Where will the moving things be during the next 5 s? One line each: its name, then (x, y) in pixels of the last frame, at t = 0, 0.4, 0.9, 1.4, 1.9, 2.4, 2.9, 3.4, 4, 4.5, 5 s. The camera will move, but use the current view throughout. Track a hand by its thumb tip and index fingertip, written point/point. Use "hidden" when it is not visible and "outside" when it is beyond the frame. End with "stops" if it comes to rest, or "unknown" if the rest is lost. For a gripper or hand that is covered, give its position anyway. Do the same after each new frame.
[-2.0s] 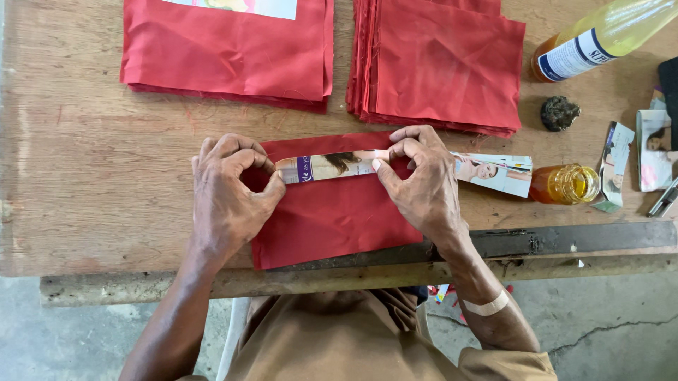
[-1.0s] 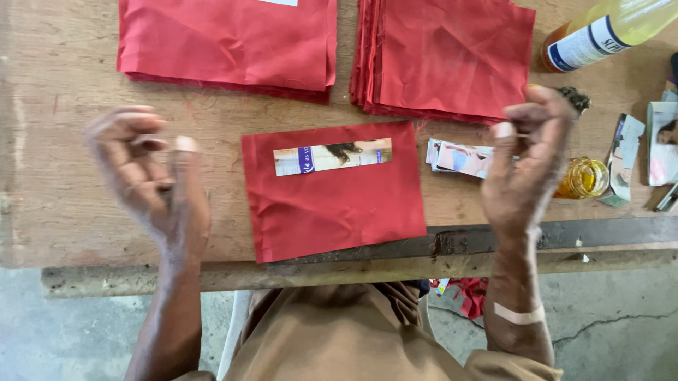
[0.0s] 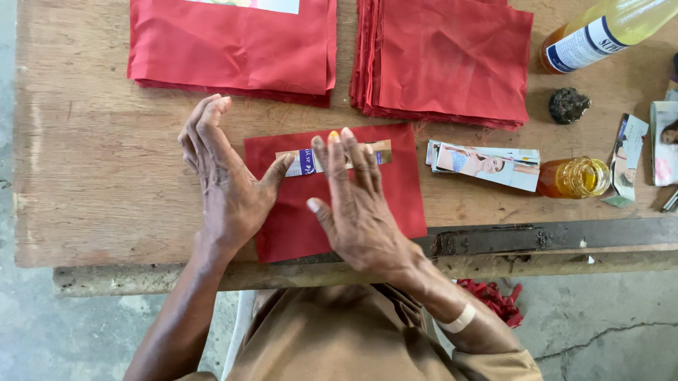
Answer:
red fabric piece: (335, 193) (335, 193) (335, 193) (335, 193) (335, 193) (335, 193) (335, 193) (334, 196) (334, 235) (311, 200) (383, 167)
printed paper strip with purple band: (333, 158) (333, 158) (333, 158) (333, 158) (333, 158) (333, 158) (333, 158) (330, 158) (329, 165) (328, 174) (359, 168)
left hand: (297, 157)/(227, 103) (290, 164)/(227, 101) (358, 197)/(352, 145) (286, 203)/(234, 158) (292, 210)/(261, 164) (369, 202)/(363, 150) (294, 210)/(260, 163) (254, 173)/(244, 157) (313, 215)/(237, 140) (251, 192)/(152, 131) (253, 229)/(88, 92)
right hand: (310, 200)/(327, 138) (369, 188)/(395, 133) (377, 193)/(392, 144) (383, 193)/(400, 143) (319, 200)/(333, 147) (388, 192)/(398, 143) (304, 203)/(303, 149) (388, 189)/(425, 130) (314, 206)/(272, 92) (360, 199)/(367, 62) (447, 139)/outside

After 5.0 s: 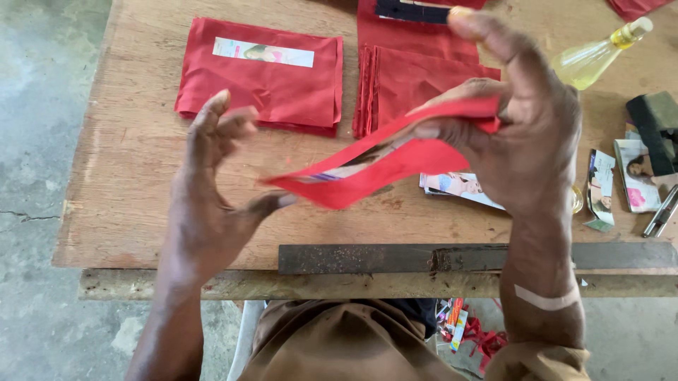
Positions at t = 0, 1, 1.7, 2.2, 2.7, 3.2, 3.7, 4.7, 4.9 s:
red fabric piece: (383, 157) (329, 161) (273, 63) (272, 66) (270, 59) stops
printed paper strip with purple band: (366, 159) (331, 134) (275, 36) (274, 39) (271, 34) stops
printed paper strip with woman in blue top: (466, 186) (466, 186) (466, 186) (466, 186) (466, 186) (466, 186) (466, 186) (485, 171) (485, 166)
left hand: (291, 183)/(216, 76) (246, 141)/(212, 75) (217, 26)/outside (211, 13)/outside outside (384, 119)/(396, 97) (418, 158)/(448, 136) (446, 156)/(459, 145) (442, 154)/(456, 138)
right hand: (423, 119)/(466, 22) (407, 128)/(412, 68) (334, 47)/(352, 6) (337, 63)/(339, 14) (431, 92)/(449, 52) (531, 174)/(549, 149) (624, 205)/outside (571, 243)/(599, 203) (565, 240)/(582, 205)

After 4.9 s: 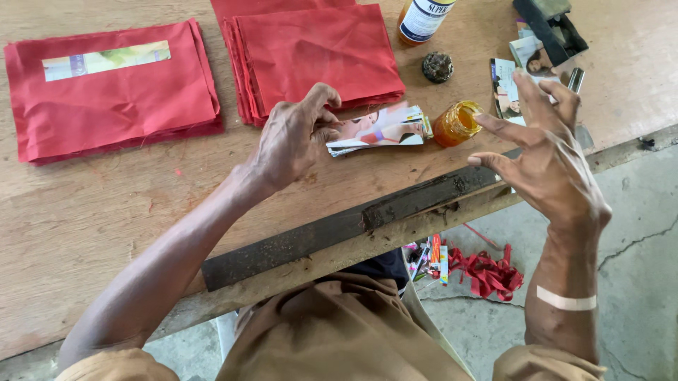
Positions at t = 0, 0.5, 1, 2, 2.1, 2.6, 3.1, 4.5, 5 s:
printed paper strip with woman in blue top: (371, 125) (384, 139) (413, 195) (409, 207) stops
left hand: (327, 128)/(331, 107) (339, 157)/(381, 152) (386, 205)/(395, 192) (385, 220)/(397, 208) (383, 223)/(396, 209) (350, 247)/(349, 185) (350, 248)/(335, 195) (323, 221)/(323, 196) (341, 237)/(341, 211)
right hand: (473, 169)/(476, 129) (475, 158)/(478, 113) (567, 149)/(600, 122) (434, 256)/(457, 198) (430, 257)/(456, 199) (398, 270)/(416, 205) (372, 290)/(370, 237) (387, 264)/(373, 211) (401, 262)/(368, 216)

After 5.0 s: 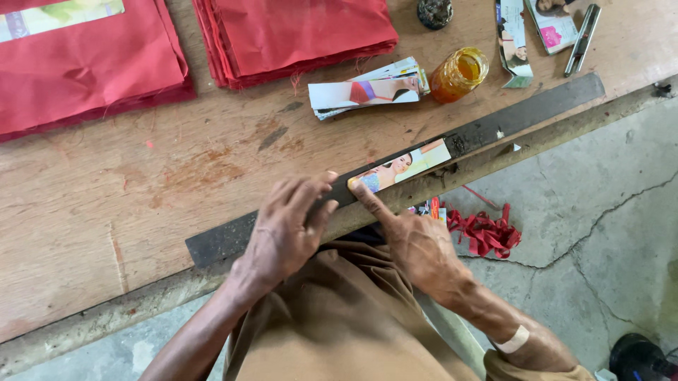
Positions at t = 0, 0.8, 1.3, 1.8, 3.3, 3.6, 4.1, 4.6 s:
printed paper strip with woman in blue top: (402, 167) (402, 167) (402, 167) (402, 167) (497, 151) (535, 127) (536, 130) (439, 120)
red fabric piece: (304, 23) (304, 23) (304, 23) (304, 23) (298, 12) (298, 14) (239, 52) (204, 178)
red fabric piece: hidden hidden hidden hidden hidden hidden (291, 33) (193, 93)
left hand: (331, 206)/(330, 178) (365, 203)/(372, 166) (361, 205)/(371, 158) (357, 213)/(373, 165) (285, 83)/(285, 36) (269, 64)/(284, 46) (218, 97)/(232, 101) (201, 251)/(205, 240)
right hand: (397, 228)/(361, 181) (423, 225)/(393, 169) (420, 224)/(401, 171) (416, 213)/(420, 162) (524, 162)/(541, 148) (562, 140)/(579, 139) (567, 135)/(580, 125) (469, 119)/(475, 114)

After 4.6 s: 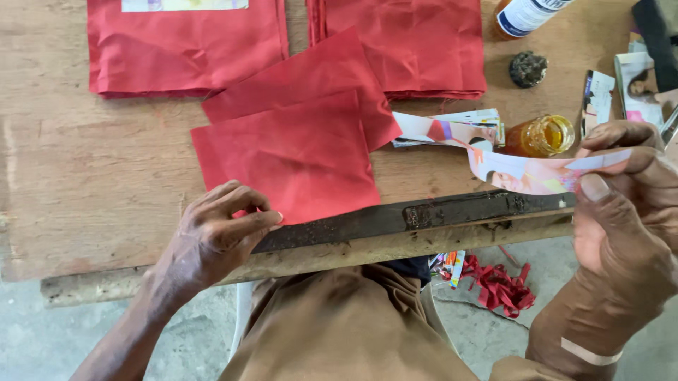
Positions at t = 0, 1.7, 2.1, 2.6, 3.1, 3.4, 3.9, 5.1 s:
printed paper strip with woman in blue top: (546, 174) (519, 171) (506, 166) (501, 166) (395, 143) (304, 177) (288, 162) (313, 142)
red fabric piece: (288, 161) (296, 182) stops
red fabric piece: (307, 80) hidden (419, 43) (398, 45) stops
right hand: (585, 183)/(592, 180) (561, 184)/(568, 166) (538, 176)/(544, 159) (562, 166)/(556, 145) (469, 141)/(471, 129) (361, 168)/(363, 160) (333, 158)/(341, 152) (355, 134)/(376, 97)

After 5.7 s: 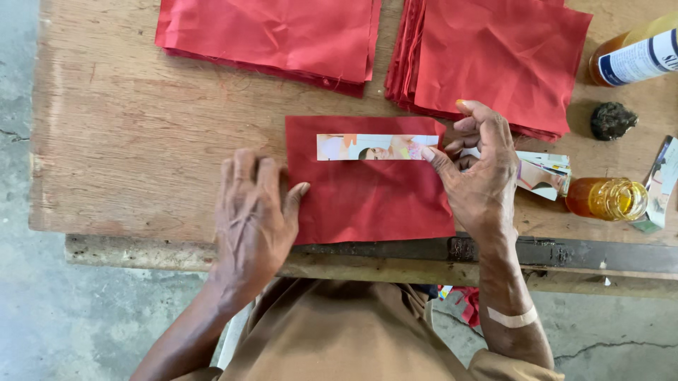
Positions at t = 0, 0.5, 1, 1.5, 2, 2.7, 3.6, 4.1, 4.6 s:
printed paper strip with woman in blue top: (376, 147) (346, 168) (340, 166) (333, 167) stops
red fabric piece: (369, 180) (344, 199) (336, 199) stops
left hand: (306, 186)/(278, 174) (270, 218)/(249, 190) (263, 195)/(264, 140) (209, 165)/(180, 140) (269, 208)/(262, 162) (274, 211)/(248, 157) (269, 204)/(235, 153) (373, 208)/(351, 152) (296, 219)/(242, 169)
right hand: (423, 151)/(458, 105) (394, 167)/(427, 117) (406, 160)/(433, 115) (464, 169)/(498, 135) (413, 177)/(466, 124) (416, 177)/(464, 120) (364, 197)/(389, 139) (380, 200)/(401, 144) (383, 194)/(418, 137)

